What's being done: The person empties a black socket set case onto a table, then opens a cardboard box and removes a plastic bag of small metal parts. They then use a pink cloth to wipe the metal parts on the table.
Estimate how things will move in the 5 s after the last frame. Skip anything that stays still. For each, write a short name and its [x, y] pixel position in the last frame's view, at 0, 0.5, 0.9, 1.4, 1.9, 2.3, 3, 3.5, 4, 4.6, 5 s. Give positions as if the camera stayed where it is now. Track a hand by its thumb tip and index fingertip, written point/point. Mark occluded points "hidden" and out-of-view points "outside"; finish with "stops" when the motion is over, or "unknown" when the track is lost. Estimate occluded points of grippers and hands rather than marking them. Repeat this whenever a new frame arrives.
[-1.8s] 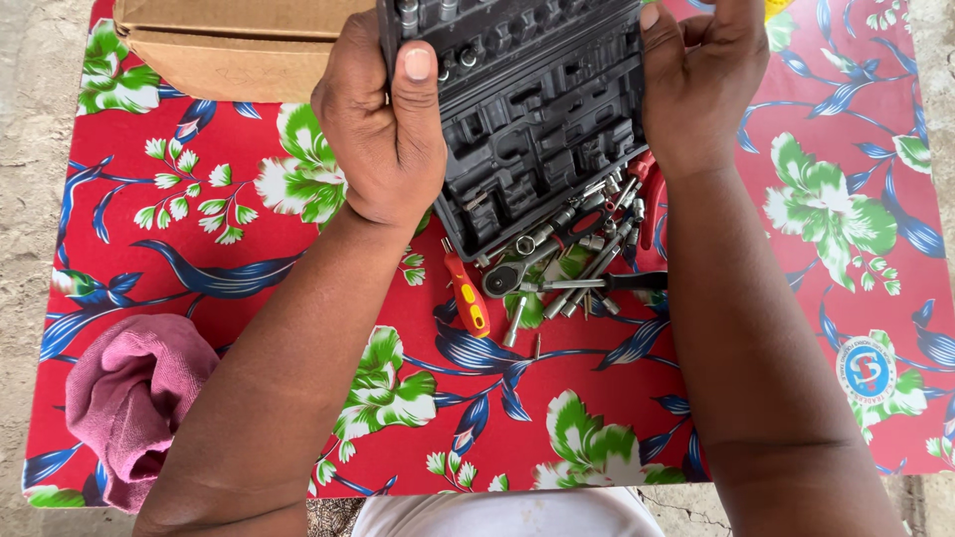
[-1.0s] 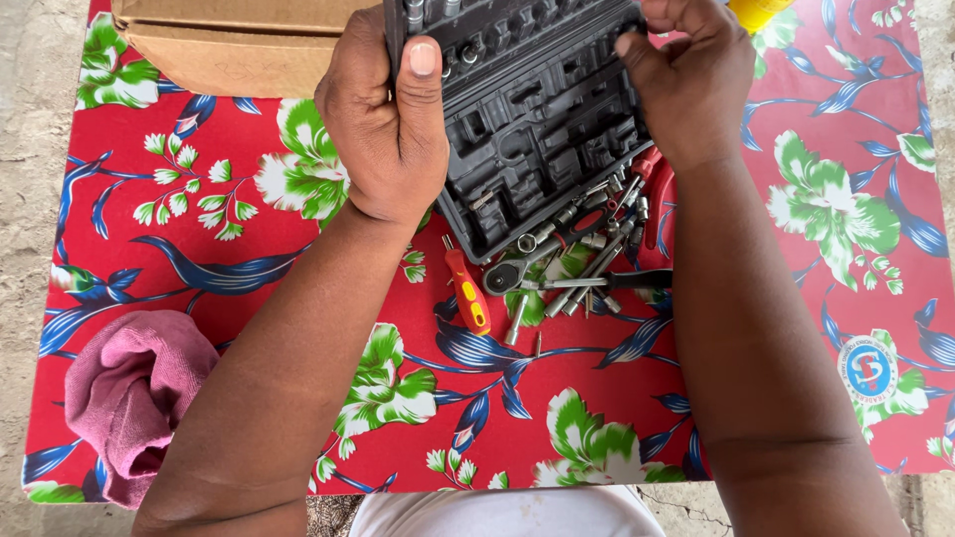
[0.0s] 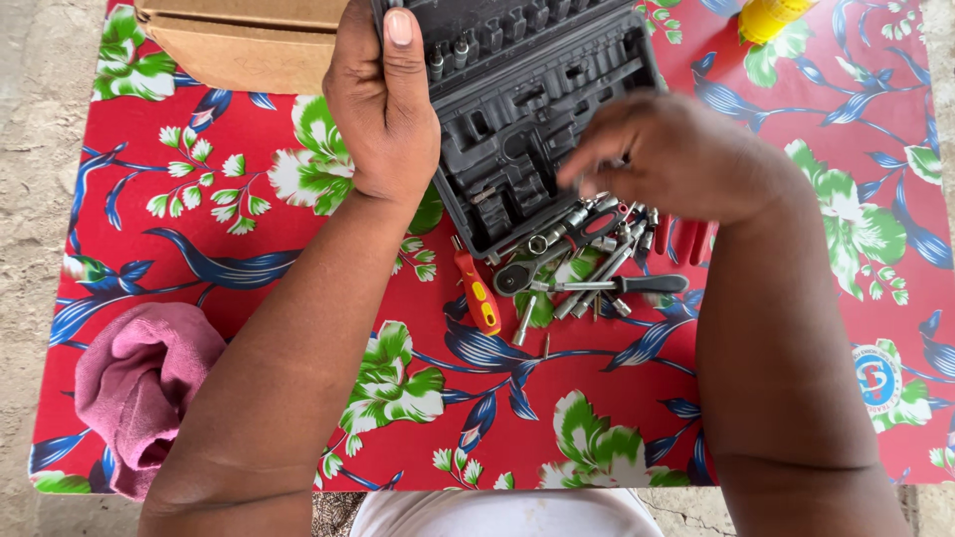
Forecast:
black socket set case: [525, 94] [538, 92] [574, 103] [592, 101] [576, 87] [581, 90] [588, 92] [592, 91] [520, 70] [492, 60] [495, 66]
small chrome socket: [461, 52] [473, 63] hidden hidden hidden hidden hidden hidden [542, 161] hidden hidden
chrome bit socket: hidden hidden hidden hidden hidden hidden hidden hidden [367, 11] [327, 7] [341, 8]
left hand: [399, 19]/[414, 14] [397, 54]/[438, 33] [456, 86]/[468, 52] [460, 74]/[489, 31] [426, 72]/[473, 29] [441, 77]/[485, 40] [435, 78]/[489, 43] [462, 93]/[491, 39] [403, 59]/[402, 24] [365, 51]/[376, 34] [377, 53]/[388, 35]
right hand: [580, 181]/[565, 165] [489, 115]/[495, 40] [494, 92]/[513, 76] [516, 86]/[529, 86] [489, 115]/[496, 83] [505, 100]/[519, 92] [478, 131]/[483, 105] [479, 123]/[495, 114] [553, 140]/[553, 137] [506, 198]/[513, 182] [472, 206]/[487, 171]

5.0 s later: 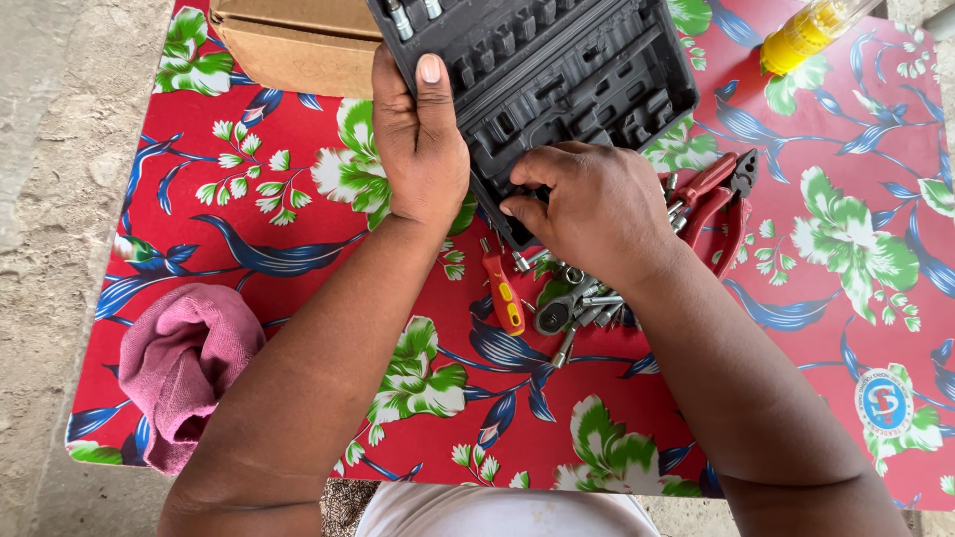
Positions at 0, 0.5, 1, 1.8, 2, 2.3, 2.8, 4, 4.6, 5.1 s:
black socket set case: [537, 81] [535, 82] [560, 110] [542, 95] [528, 84] [555, 106] [571, 120] [543, 96] [580, 120] [578, 121]
chrome bit socket: [401, 22] [408, 25] [483, 55] [435, 44] [405, 27] [467, 51] hidden [430, 34] [504, 59] [569, 81]
left hand: [431, 64]/[440, 48] [434, 69]/[439, 44] [485, 95]/[485, 68] [455, 83]/[454, 55] [430, 69]/[432, 48] [475, 84]/[471, 51] [508, 105]/[504, 70] [452, 76]/[449, 45] [500, 96]/[494, 69] [500, 100]/[493, 72]
right hand: [506, 210]/[523, 178] [562, 221]/[566, 206] [565, 102]/[608, 7] [596, 114]/[601, 110] [568, 210]/[567, 196] [568, 115]/[571, 55] [571, 81]/[587, 53] [593, 192]/[587, 187] [538, 115]/[551, 33] [582, 88]/[599, 92]

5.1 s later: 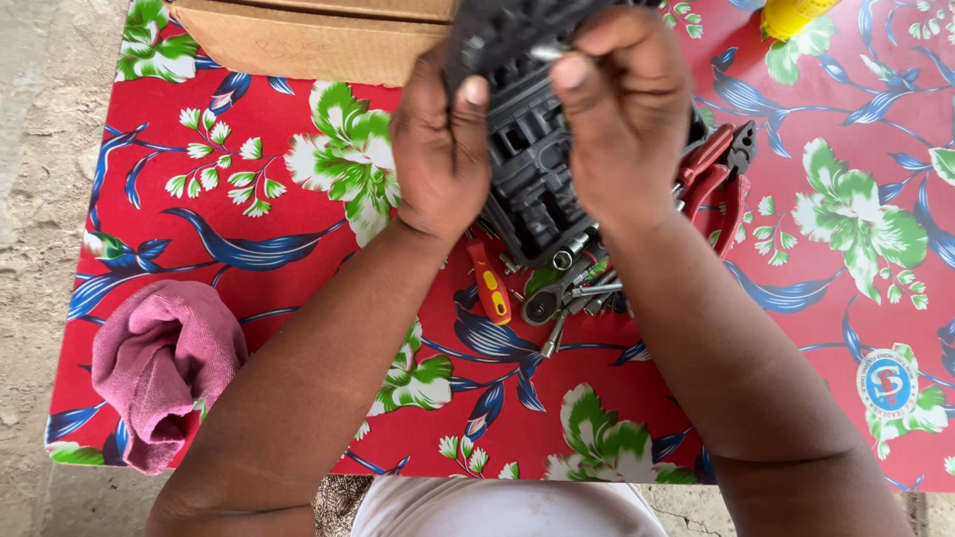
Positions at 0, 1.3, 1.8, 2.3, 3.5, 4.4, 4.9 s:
black socket set case: [560, 97] [521, 79] [531, 79] [564, 95] [557, 94] [512, 73] [501, 67]
left hand: [474, 77]/[466, 46] [425, 56]/[419, 26] [437, 62]/[428, 27] [476, 86]/[470, 48] [476, 83]/[467, 43] [406, 46]/[397, 14] [390, 48]/[387, 17]
right hand: [560, 61]/[579, 64] [564, 166]/[575, 159] [596, 49]/[603, 20] [648, 6]/[657, 9] outside [650, 80]/[653, 95] [598, 115]/[592, 109]

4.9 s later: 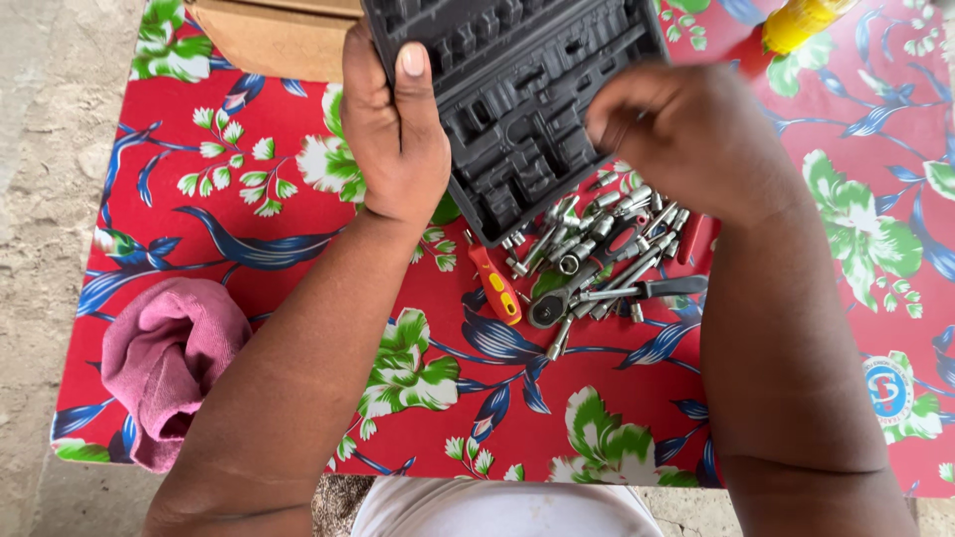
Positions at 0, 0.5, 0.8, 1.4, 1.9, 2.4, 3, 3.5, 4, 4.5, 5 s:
black socket set case: [519, 75] [565, 93] [571, 97] [571, 99] [526, 75] [490, 56] [638, 94] [771, 152] [896, 207] stops
cardboard box: [284, 30] [284, 30] [284, 30] [284, 30] [284, 30] [284, 30] [284, 30] [284, 30] [284, 30] [338, 8] outside
pink cloth: [172, 364] [172, 364] [172, 364] [172, 364] [172, 364] [172, 364] [172, 364] [172, 364] [172, 364] [105, 377] [20, 392]
left hand: [415, 53]/[412, 23] [470, 82]/[462, 38] [479, 85]/[472, 44] [481, 85]/[472, 49] [394, 45]/[390, 9] [332, 22]/outside [401, 59]/[430, 12] [515, 101]/[522, 62] [371, 2]/outside [256, 16]/outside [311, 37]/[305, 64]
right hand: [611, 123]/[605, 117] outside outside/[771, 39] outside/[747, 28] [682, 97]/[678, 104] [655, 61]/[642, 72] [858, 10]/[801, 17] unknown

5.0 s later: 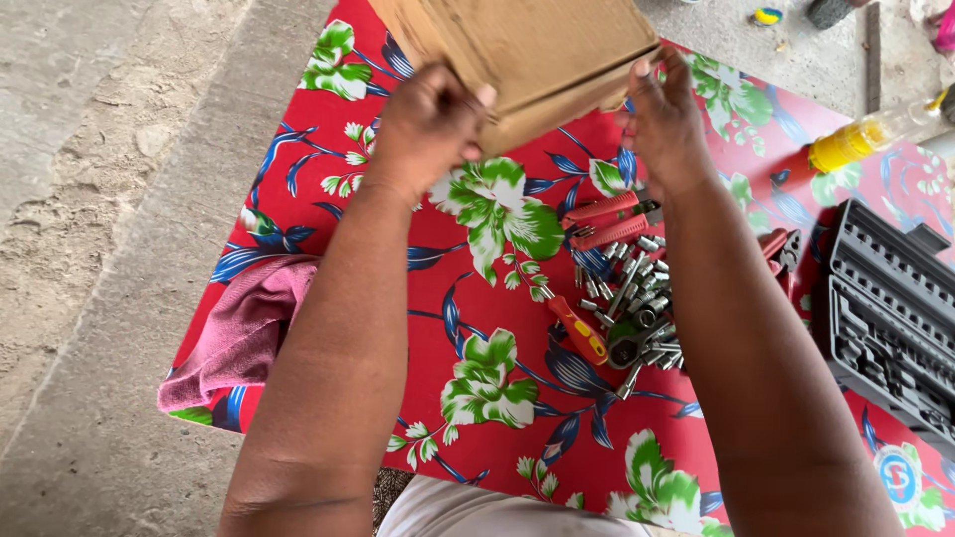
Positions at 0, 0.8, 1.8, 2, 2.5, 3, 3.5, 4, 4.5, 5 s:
cardboard box: [515, 52] [503, 65] [508, 82] [505, 84] [493, 88] [512, 77] [561, 75] [544, 70] [554, 66] [570, 62]
left hand: [485, 89]/[466, 107] [377, 19]/[340, 27] [341, 10]/[331, 46] [311, 4]/[316, 52] [234, 13]/[289, 30] [472, 79]/[468, 49] [514, 90]/[517, 19] [517, 115]/[524, 43] [517, 108]/[518, 43] [504, 109]/[502, 43]
right hand: [636, 68]/[654, 49] [640, 81]/[643, 68] [735, 157]/[674, 122] [734, 164]/[678, 126] [569, 197]/[579, 148] unknown

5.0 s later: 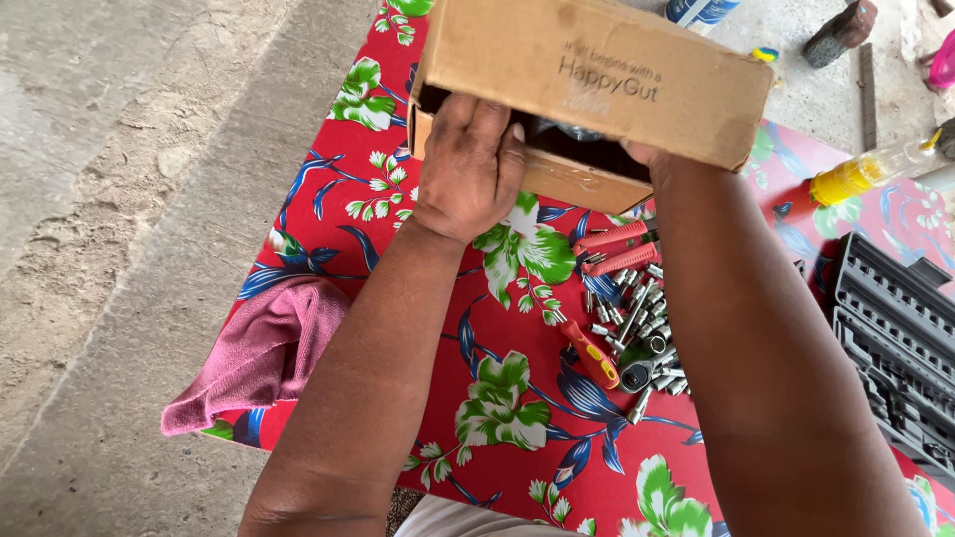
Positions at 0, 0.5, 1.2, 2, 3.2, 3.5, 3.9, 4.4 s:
cardboard box: [575, 92] [550, 96] [551, 106] stops
clear plastic bag: [567, 131] [615, 263] [844, 287] [733, 276] [768, 290] [829, 282] [876, 230] [826, 224]
bunch of small metal parts: hidden [617, 277] [829, 306] [723, 278] [724, 298] [754, 304] [690, 308] [690, 308]
left hand: [512, 136]/[513, 75] [491, 119]/[459, 54] [705, 287]/[703, 267] [710, 303]/[705, 247] [796, 240]/[789, 237] [865, 227]/[855, 223] [908, 164]/[901, 165] [826, 234]/[815, 183]
right hand: [679, 23]/[629, 11] [650, 222]/[580, 177] [905, 279]/[824, 239] [800, 281]/[766, 262] [827, 283]/[820, 287] [895, 292]/[888, 290] [801, 278]/[803, 257] [817, 284]/[815, 268]

